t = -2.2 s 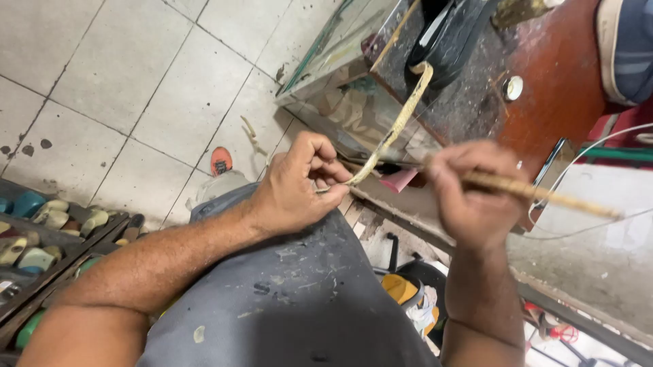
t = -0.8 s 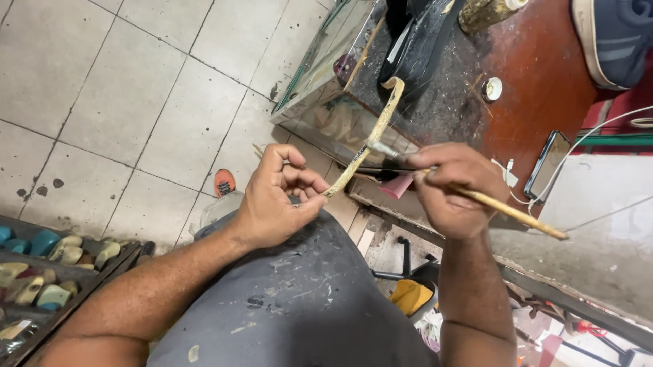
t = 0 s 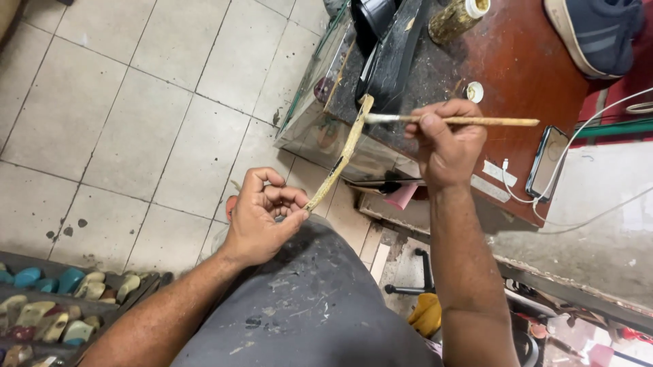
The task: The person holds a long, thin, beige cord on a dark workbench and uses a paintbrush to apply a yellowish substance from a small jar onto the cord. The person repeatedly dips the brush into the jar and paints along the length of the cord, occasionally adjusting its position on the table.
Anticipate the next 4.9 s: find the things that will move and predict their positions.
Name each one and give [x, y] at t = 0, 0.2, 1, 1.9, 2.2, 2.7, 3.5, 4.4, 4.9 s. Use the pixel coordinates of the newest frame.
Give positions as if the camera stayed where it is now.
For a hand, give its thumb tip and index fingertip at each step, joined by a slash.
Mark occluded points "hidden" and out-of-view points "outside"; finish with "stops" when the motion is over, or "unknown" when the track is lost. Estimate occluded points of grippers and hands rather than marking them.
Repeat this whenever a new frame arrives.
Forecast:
wooden-handled paintbrush: [452, 120] [446, 140] [424, 204] [435, 161] [454, 166] [411, 172] outside [589, 36] outside
long beige cord: [345, 158] [343, 163] [333, 172] [340, 163] [342, 160] [353, 164] [341, 154] [341, 154] [334, 160]
black platform sandal: [393, 46] [393, 46] [393, 46] [393, 46] [393, 46] [393, 46] [393, 46] [393, 46] [387, 30]
left hand: [304, 214]/[280, 180] [306, 215]/[279, 181] [302, 220]/[275, 194] [300, 215]/[281, 180] [309, 215]/[280, 177] [319, 207]/[314, 188] [312, 218]/[310, 208] [309, 218]/[308, 207] [289, 215]/[293, 203]
right hand: [427, 115]/[445, 112] [398, 144]/[421, 139] [373, 193]/[374, 202] [408, 153]/[431, 155] [411, 166]/[429, 170] [341, 176]/[368, 182] outside [545, 33]/[557, 33] outside

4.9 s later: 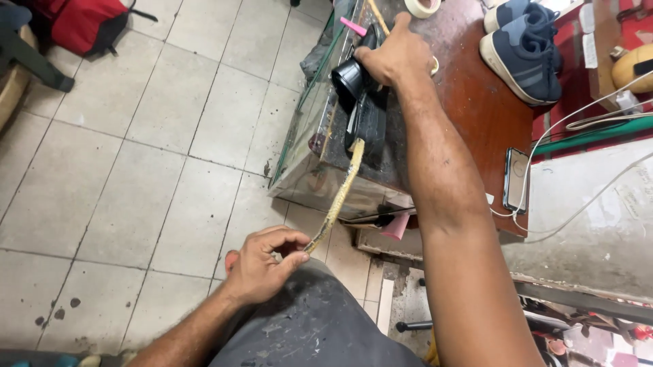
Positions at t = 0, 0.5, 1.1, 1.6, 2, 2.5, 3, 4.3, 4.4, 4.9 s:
wooden-handled paintbrush: [383, 22] outside outside [431, 24] [439, 43] hidden hidden [551, 61] [536, 59] [529, 63]
long beige cord: [339, 201] [346, 156] [393, 13] [390, 20] [383, 27] [385, 25] [386, 24] [385, 40] [385, 39] [379, 37]
black platform sandal: [365, 94] [373, 35] outside outside stops
pink makeup brush: [355, 28] [355, 28] [355, 28] [355, 28] [355, 28] [355, 28] [385, 34] [478, 115] stops
small glue jar: [433, 66] [433, 66] [433, 66] [433, 66] [422, 77] [447, 79] stops
left hand: [307, 254]/[309, 242] [308, 209]/[309, 199] [373, 64]/[374, 52] [368, 68]/[365, 57] [360, 70]/[359, 60] [367, 66]/[365, 54] [371, 51]/[370, 38] [371, 75]/[370, 67] [371, 77]/[369, 68] [361, 77]/[360, 63]
right hand: [358, 50]/[396, 29] [379, 2]/outside outside unknown

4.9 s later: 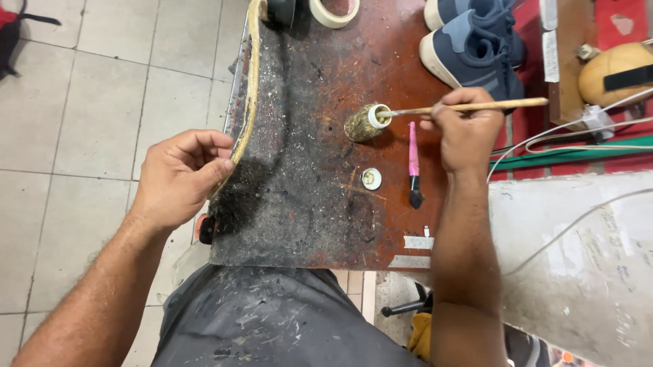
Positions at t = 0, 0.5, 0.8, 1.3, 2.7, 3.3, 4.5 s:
wooden-handled paintbrush: [461, 108] [449, 129] [366, 132] [328, 100] [320, 37] [318, 83] [322, 51]
long beige cord: [251, 102] [251, 83] [250, 92] [251, 90] [239, 71] [237, 80] [242, 71]
left hand: [234, 162]/[231, 142] [231, 161]/[234, 139] [233, 168]/[235, 143] [231, 168]/[237, 145] [228, 136]/[235, 127] [232, 146]/[230, 136] [228, 143]/[227, 139]
right hand: [434, 107]/[444, 100] [450, 118]/[451, 129] [340, 131]/[349, 126] [276, 106]/[287, 104] [271, 52]/[280, 49] [267, 94]/[283, 89] [275, 47]/[287, 52]

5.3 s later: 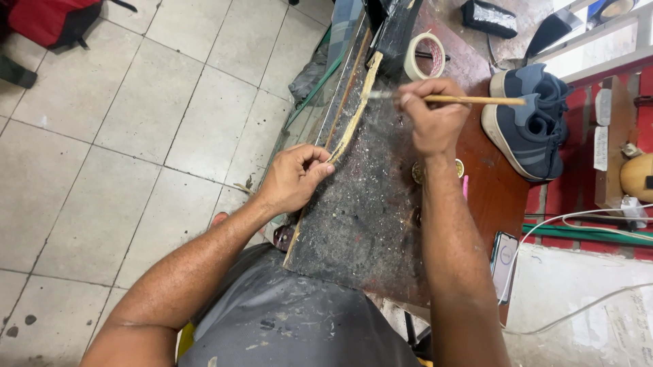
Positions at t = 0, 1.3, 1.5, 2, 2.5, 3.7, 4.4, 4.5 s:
wooden-handled paintbrush: [447, 99] [414, 176] [421, 168] [455, 110] [441, 119] [496, 180] [500, 201] [508, 204]
long beige cord: [361, 108] [350, 125] [348, 125] [354, 119] [352, 118] [349, 130] [348, 138] [353, 138]
left hand: [331, 165]/[329, 161] [323, 179]/[322, 167] [322, 177]/[322, 167] [322, 177]/[321, 167] [320, 174]/[322, 168] [309, 189]/[308, 182] [313, 201]/[310, 175] [316, 198]/[311, 170]
right hand: [405, 90]/[421, 92] [371, 162]/[384, 170] [375, 154]/[391, 160] [409, 98]/[423, 104] [400, 106]/[408, 110] [473, 173]/[476, 172] [509, 187]/[504, 197] [517, 191]/[502, 195]

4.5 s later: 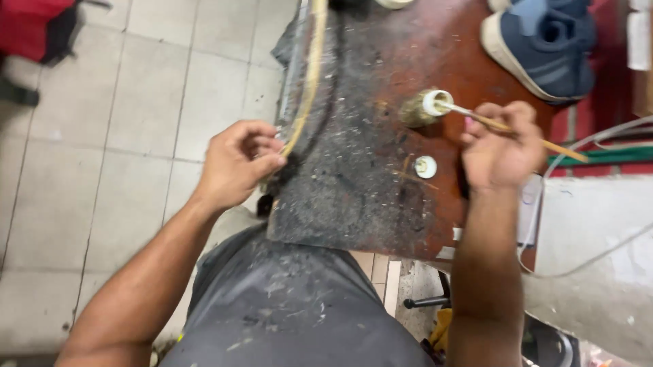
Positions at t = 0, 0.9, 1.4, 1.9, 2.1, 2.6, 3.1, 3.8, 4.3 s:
wooden-handled paintbrush: [510, 131] [392, 122] [385, 123] [370, 175] [387, 151] [388, 84] [381, 111] [368, 149] [384, 133]
long beige cord: [310, 87] [310, 81] [309, 81] [307, 83] [302, 83] [303, 81] [298, 79] stops
left hand: [283, 163]/[273, 133] [276, 167]/[268, 125] [272, 169]/[263, 128] [273, 170]/[258, 127] [269, 172]/[255, 127] [267, 175]/[253, 132] [262, 173]/[247, 131] [265, 175]/[247, 134] [260, 176]/[242, 134]
right hand: [520, 113]/[502, 121] [347, 123]/[360, 122] [340, 122]/[354, 119] [324, 163]/[335, 167] [338, 137]/[353, 143] [345, 80]/[354, 88] [337, 104]/[352, 108] [316, 145]/[329, 148] [331, 125]/[344, 130]

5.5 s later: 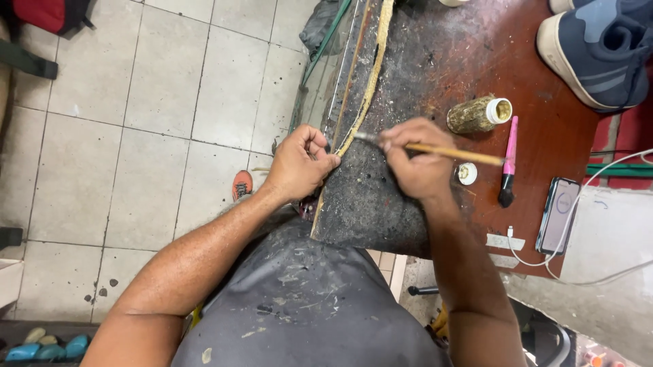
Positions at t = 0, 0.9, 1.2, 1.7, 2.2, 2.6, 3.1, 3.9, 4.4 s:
wooden-handled paintbrush: [428, 149] [430, 150] [429, 148] [453, 194] [591, 118] [612, 107] [574, 122] [421, 143] [429, 123]
long beige cord: [371, 87] [356, 125] [348, 133] [347, 135] [353, 127] [354, 116] [354, 121] [350, 133] [350, 128]
left hand: [334, 157]/[322, 144] [342, 214]/[339, 196] [346, 220]/[343, 205] [337, 223]/[336, 212] [335, 230]/[331, 215] [336, 225]/[333, 207] [334, 219]/[337, 208] stops
right hand: [385, 134]/[395, 143] [381, 148]/[391, 154] [377, 159]/[388, 164] [405, 189]/[420, 192] [559, 114]/[553, 109] [584, 103]/[598, 101] [584, 102]/[574, 113] [373, 154]/[385, 153] [375, 127]/[386, 132]

